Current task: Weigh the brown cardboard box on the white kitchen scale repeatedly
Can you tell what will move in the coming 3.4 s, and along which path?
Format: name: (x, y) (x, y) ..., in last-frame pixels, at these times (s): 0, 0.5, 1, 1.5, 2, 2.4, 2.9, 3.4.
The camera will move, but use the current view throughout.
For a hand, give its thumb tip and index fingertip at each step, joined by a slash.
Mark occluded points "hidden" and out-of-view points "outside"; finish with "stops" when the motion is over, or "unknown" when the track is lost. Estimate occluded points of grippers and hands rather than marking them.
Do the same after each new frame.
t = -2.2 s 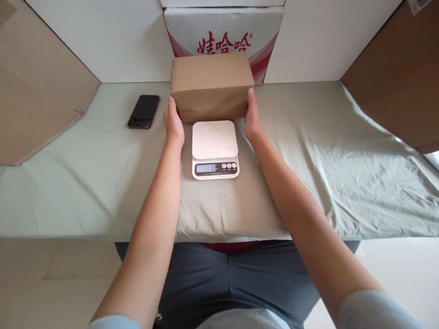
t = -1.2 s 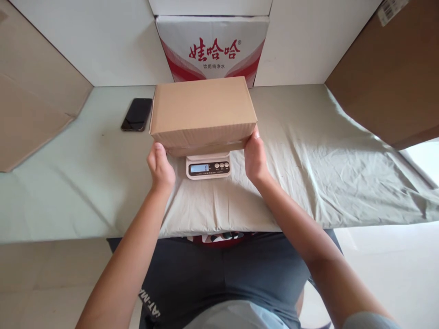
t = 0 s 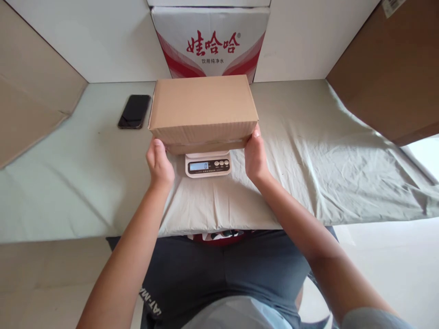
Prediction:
left hand: (156, 140)/(170, 138) (148, 138)/(162, 128) (104, 139)/(131, 121) (106, 137)/(137, 118) (108, 127)/(137, 114) (115, 128)/(145, 116) (125, 122)/(153, 116) (140, 131)/(161, 118)
right hand: (255, 128)/(241, 105) (260, 126)/(250, 104) (273, 120)/(261, 106) (270, 117)/(259, 108) (270, 116)/(256, 108) (267, 117)/(252, 110) (267, 120)/(257, 107) (262, 121)/(249, 105)

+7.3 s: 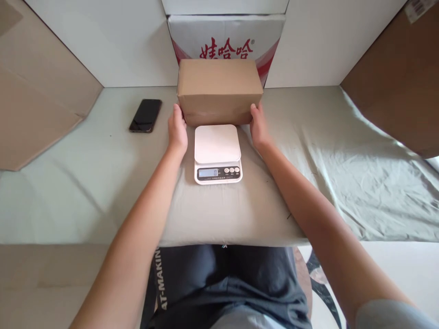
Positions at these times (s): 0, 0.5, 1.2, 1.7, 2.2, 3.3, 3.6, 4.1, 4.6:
small brown cardboard box: (219, 91) (217, 65) (220, 111) (218, 117) stops
right hand: (252, 103)/(246, 95) (265, 119)/(256, 84) (257, 153)/(262, 114) (253, 153)/(259, 116) (252, 153)/(258, 118) (279, 131)/(276, 117) (275, 130)/(274, 117) (275, 129)/(270, 117) (279, 128)/(272, 116)

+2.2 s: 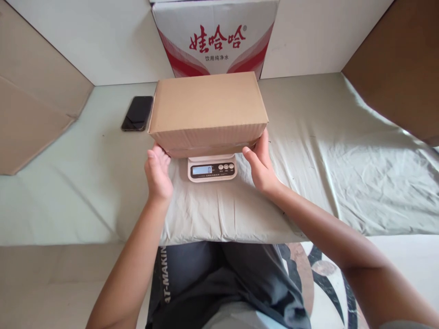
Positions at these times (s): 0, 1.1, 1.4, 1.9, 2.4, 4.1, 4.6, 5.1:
small brown cardboard box: (209, 114) (210, 113) (210, 113) (210, 113) (210, 113) (202, 70) (208, 90) (209, 90)
left hand: (146, 147)/(173, 136) (136, 142)/(154, 126) (137, 142)/(155, 125) (139, 141)/(162, 126) (139, 141)/(164, 127) (128, 91)/(170, 84) (157, 88)/(180, 94) (155, 96)/(175, 95)
right hand: (244, 149)/(251, 112) (274, 124)/(272, 110) (270, 124)/(270, 110) (270, 123)/(266, 111) (274, 122)/(267, 109) (246, 77)/(240, 61) (244, 90)/(238, 87) unknown

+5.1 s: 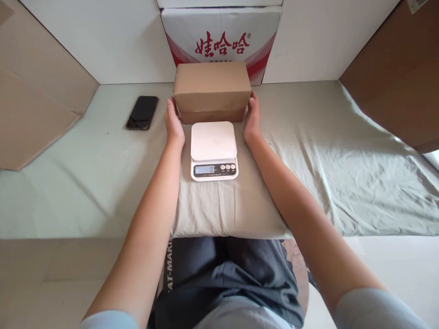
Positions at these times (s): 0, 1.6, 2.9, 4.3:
small brown cardboard box: (212, 92) (213, 71) (211, 116) (212, 118)
left hand: (160, 96)/(179, 96) (163, 91)/(181, 95) (148, 147)/(173, 134) (126, 138)/(150, 121)

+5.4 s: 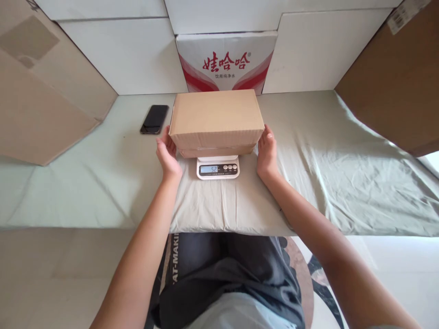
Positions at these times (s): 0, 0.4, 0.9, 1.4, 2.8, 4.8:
small brown cardboard box: (217, 123) (217, 124) (217, 123) (217, 123) (216, 93) (217, 103)
left hand: (147, 137)/(171, 125) (148, 144)/(177, 130) (157, 144)/(178, 132) (159, 144)/(180, 133) (150, 115)/(179, 108) (170, 108)/(191, 109)
right hand: (268, 133)/(262, 122) (264, 137)/(258, 117) (263, 137)/(246, 121) (263, 137)/(247, 121) (266, 112)/(246, 107) unknown

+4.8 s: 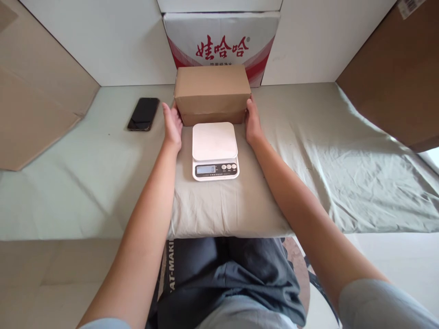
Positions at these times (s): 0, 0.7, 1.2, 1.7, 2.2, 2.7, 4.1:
small brown cardboard box: (213, 95) (212, 94) (200, 74) (211, 111) (212, 116) (213, 117) (214, 119)
left hand: (159, 101)/(184, 102) (159, 96)/(186, 100) (121, 85)/(173, 86) (128, 156)/(178, 131) (150, 152)/(180, 136) (147, 154)/(181, 135) (130, 142)/(152, 122)

